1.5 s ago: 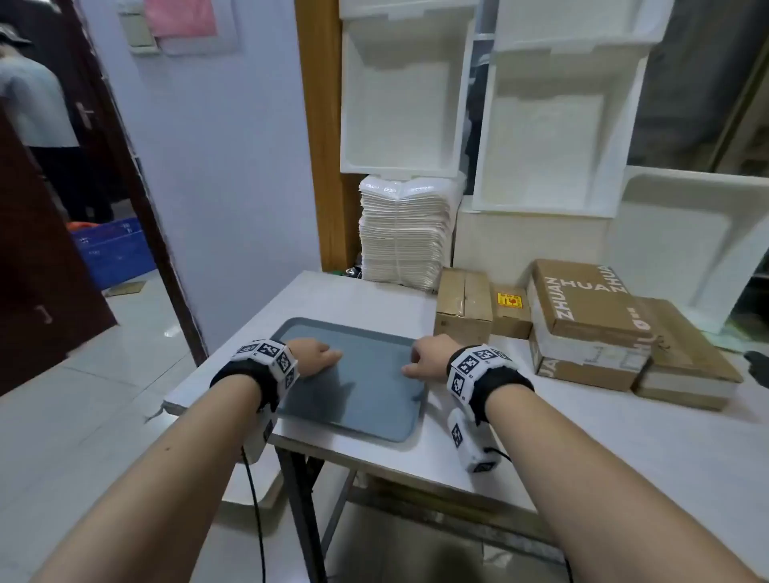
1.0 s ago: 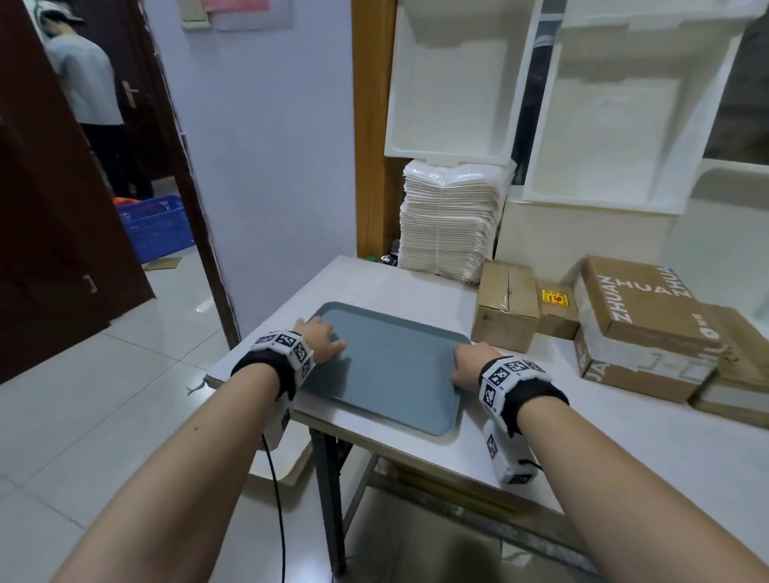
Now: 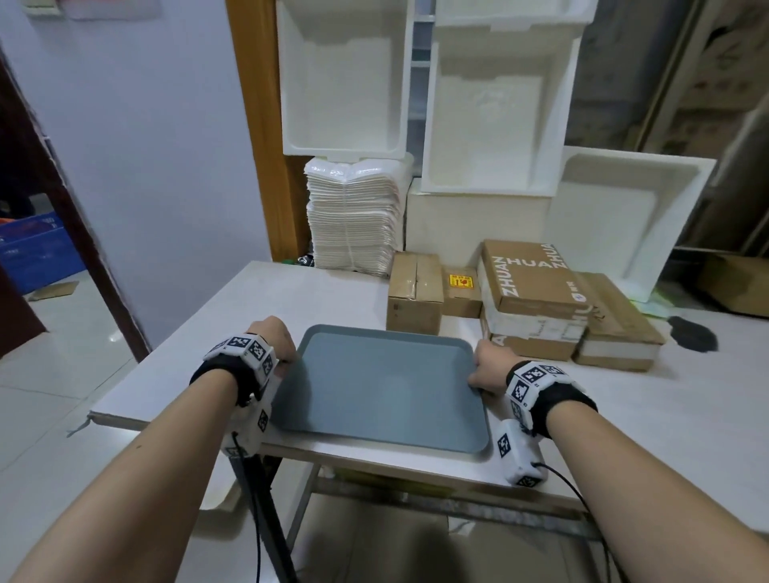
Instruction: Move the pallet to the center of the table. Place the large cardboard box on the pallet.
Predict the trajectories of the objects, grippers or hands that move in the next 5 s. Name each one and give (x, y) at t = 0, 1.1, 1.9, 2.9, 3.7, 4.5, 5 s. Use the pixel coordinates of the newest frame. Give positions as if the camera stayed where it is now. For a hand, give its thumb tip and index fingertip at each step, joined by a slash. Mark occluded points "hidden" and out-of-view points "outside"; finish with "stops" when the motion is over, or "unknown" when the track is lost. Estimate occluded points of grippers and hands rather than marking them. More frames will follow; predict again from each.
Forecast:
gray-blue plastic tray: (382, 387) (415, 391) (428, 420) stops
large ZHUAN cardboard box: (532, 298) (532, 298) (532, 298) (537, 292) (506, 273) (432, 312) (402, 316)
left hand: (287, 363)/(289, 364) (343, 331)/(333, 341) (507, 233)/(497, 262) (521, 236)/(525, 261) (485, 208)/(497, 239) (392, 263)/(419, 280) (364, 274)/(390, 282)
right hand: (474, 382)/(482, 370) (502, 364)/(517, 379) (629, 240)/(607, 269) (582, 287)/(574, 283) (553, 266)/(544, 261) (475, 308)/(470, 293) (445, 315)/(431, 305)

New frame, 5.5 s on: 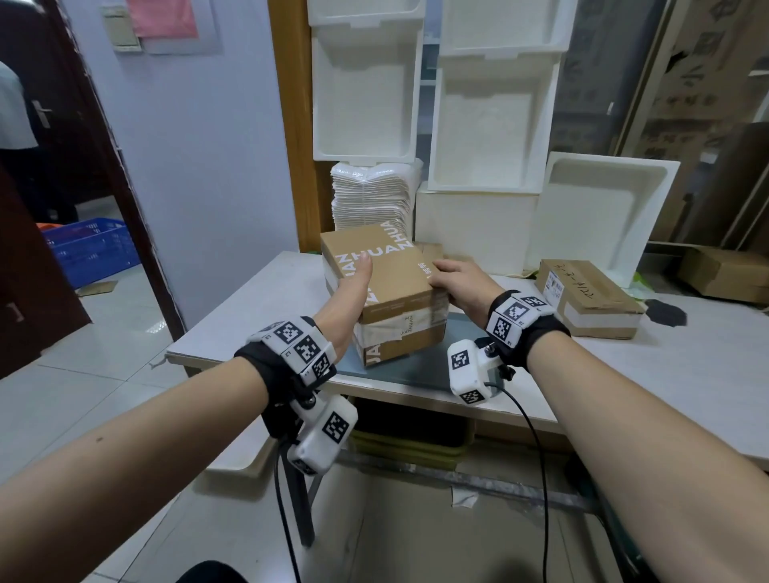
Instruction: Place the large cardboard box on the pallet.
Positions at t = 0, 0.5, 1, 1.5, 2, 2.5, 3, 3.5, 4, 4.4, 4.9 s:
large ZHUAN cardboard box: (387, 292) (395, 308) (390, 299) (389, 301) (402, 294) (410, 296) (411, 293) (413, 306) (418, 313) (416, 297) (416, 297)
left hand: (368, 247)/(377, 261) (377, 266)/(396, 285) (341, 211)/(336, 237) (330, 223)/(340, 249) (328, 222)/(336, 263) (336, 231)/(349, 275) (350, 242)/(380, 278) (356, 252)/(381, 295) (367, 245)/(363, 286) (405, 197)/(407, 230) (569, 214)/(550, 246)
right hand: (428, 283)/(413, 271) (439, 298)/(422, 286) (447, 282)/(438, 302) (429, 319)/(423, 301) (458, 300)/(451, 283) (480, 295)/(480, 281) (484, 267)/(460, 280) (478, 262)/(459, 293) (481, 266)/(472, 302) (547, 248)/(546, 275) (647, 258)/(620, 298)

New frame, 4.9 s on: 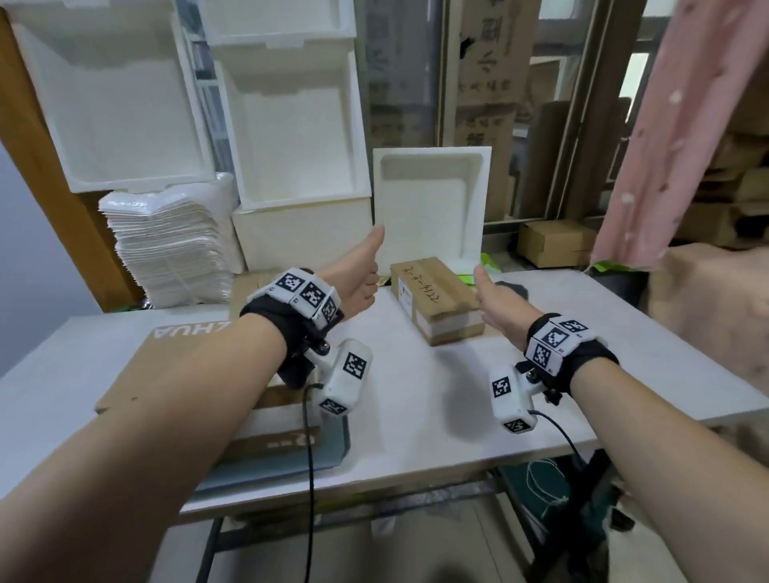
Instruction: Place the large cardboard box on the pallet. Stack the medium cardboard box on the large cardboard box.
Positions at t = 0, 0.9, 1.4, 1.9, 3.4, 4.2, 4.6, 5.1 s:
medium cardboard box marked 3-3-4122: (436, 299) (439, 297) (428, 284) (374, 254) (206, 315) (223, 316) (229, 313) (227, 305)
left hand: (382, 226)/(371, 266) (437, 273)/(423, 300) (420, 258)/(422, 280) (359, 218)/(367, 243) (136, 289)/(170, 318) (118, 241)/(135, 277) (116, 237)/(149, 274) (82, 241)/(135, 280)
right hand: (471, 258)/(462, 300) (478, 276)/(470, 309) (467, 264)/(460, 296) (414, 227)/(412, 263) (203, 282)/(257, 320) (238, 338)/(275, 287) (241, 344)/(241, 299) (273, 308)/(270, 282)

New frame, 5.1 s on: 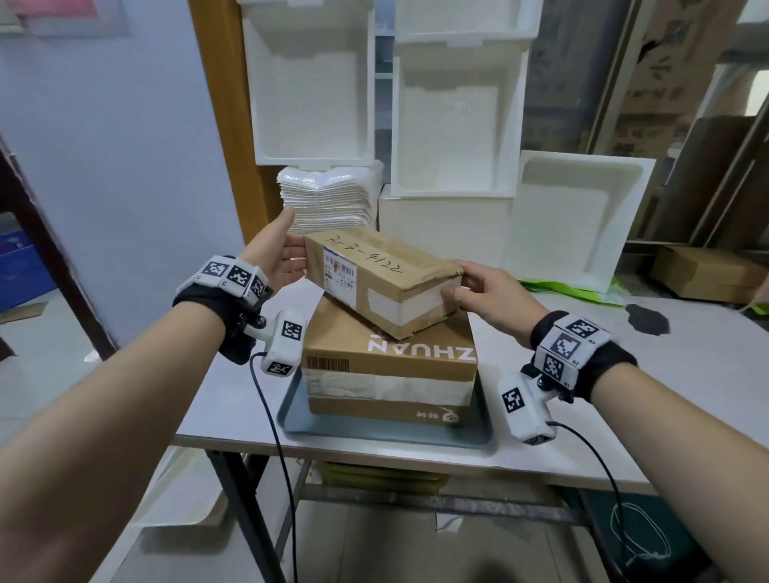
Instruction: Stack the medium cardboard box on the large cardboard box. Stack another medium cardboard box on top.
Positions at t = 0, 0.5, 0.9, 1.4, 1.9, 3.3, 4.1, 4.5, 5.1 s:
medium cardboard box marked 3-3-4122: (383, 280) (380, 288) (380, 288) (385, 294) (388, 298) (400, 363) stops
medium plain taped cardboard box: hidden hidden hidden hidden hidden (393, 275) (387, 255) (391, 211) (396, 144)
left hand: (295, 206)/(317, 245) (275, 236)/(300, 277) (287, 240)/(324, 274) (293, 253)/(331, 287) (277, 239)/(307, 285) (349, 236)/(347, 279) (357, 209)/(368, 262) (359, 162)/(375, 218) (360, 97)/(379, 165)
right hand: (443, 289)/(436, 265) (461, 284)/(458, 288) (464, 260)/(435, 277) (466, 253)/(442, 275) (477, 250)/(456, 282) (408, 246)/(407, 271) (406, 220)/(411, 257) (417, 177)/(418, 218) (427, 118)/(420, 173)

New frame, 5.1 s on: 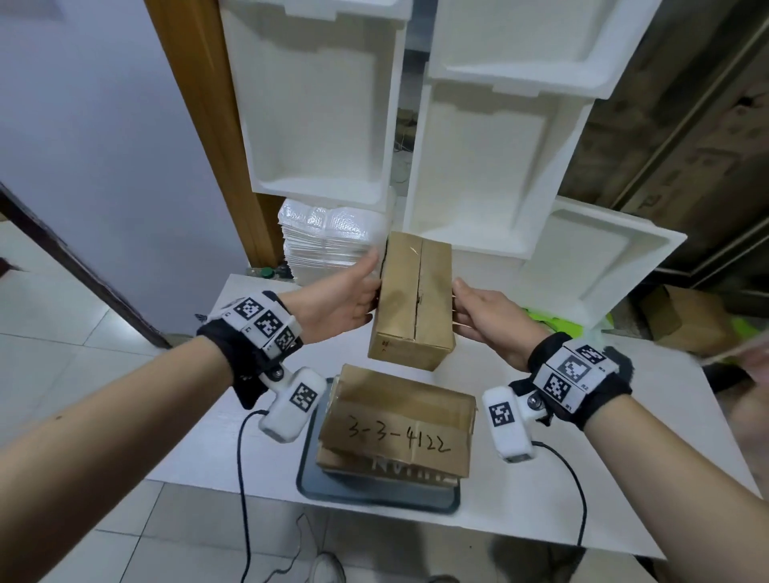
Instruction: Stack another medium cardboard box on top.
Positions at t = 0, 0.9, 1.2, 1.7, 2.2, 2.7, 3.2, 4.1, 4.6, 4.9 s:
medium plain taped cardboard box: (413, 299) (434, 374) (423, 402) (412, 400) (407, 398) (410, 408) stops
left hand: (381, 251)/(393, 285) (403, 376)/(424, 358) (420, 430)/(426, 400) (320, 391)/(310, 383) (324, 354)/(362, 371) (332, 383)/(368, 389) (339, 380)/(371, 392) (314, 394)/(356, 408) (312, 408)/(360, 420) (315, 406)/(359, 419)
right hand: (450, 276)/(435, 296) (460, 360)/(439, 342) (441, 379)/(418, 357) (475, 355)/(469, 333) (472, 397)/(448, 391) (476, 397)/(458, 385) (474, 396)/(458, 388) (499, 423)/(455, 427) (489, 427)/(454, 430) (486, 426)/(449, 430)

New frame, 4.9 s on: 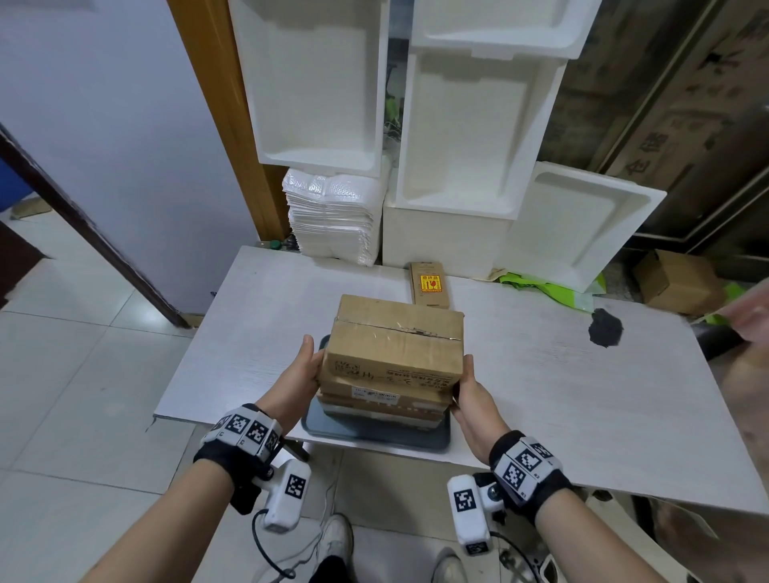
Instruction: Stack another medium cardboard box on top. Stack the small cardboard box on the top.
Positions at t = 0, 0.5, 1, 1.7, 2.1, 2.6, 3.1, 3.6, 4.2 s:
small cardboard box with yellow sticker: (430, 285) (430, 285) (430, 285) (430, 285) (430, 285) (430, 285) (430, 285) (430, 280) (426, 264)
left hand: (313, 336)/(353, 353) (299, 309)/(318, 313) (313, 302)/(342, 299) (280, 263)/(313, 272) (290, 211)/(321, 244) (345, 201)/(358, 237) (391, 229)/(388, 270) (400, 260)/(400, 282) (399, 243)/(407, 269)
right hand: (466, 356)/(435, 365) (491, 328)/(466, 327) (476, 321)/(457, 313) (511, 313)/(489, 313) (523, 288)/(493, 306) (491, 260)/(479, 287) (461, 250)/(458, 287) (450, 268)/(438, 288) (446, 261)/(433, 273)

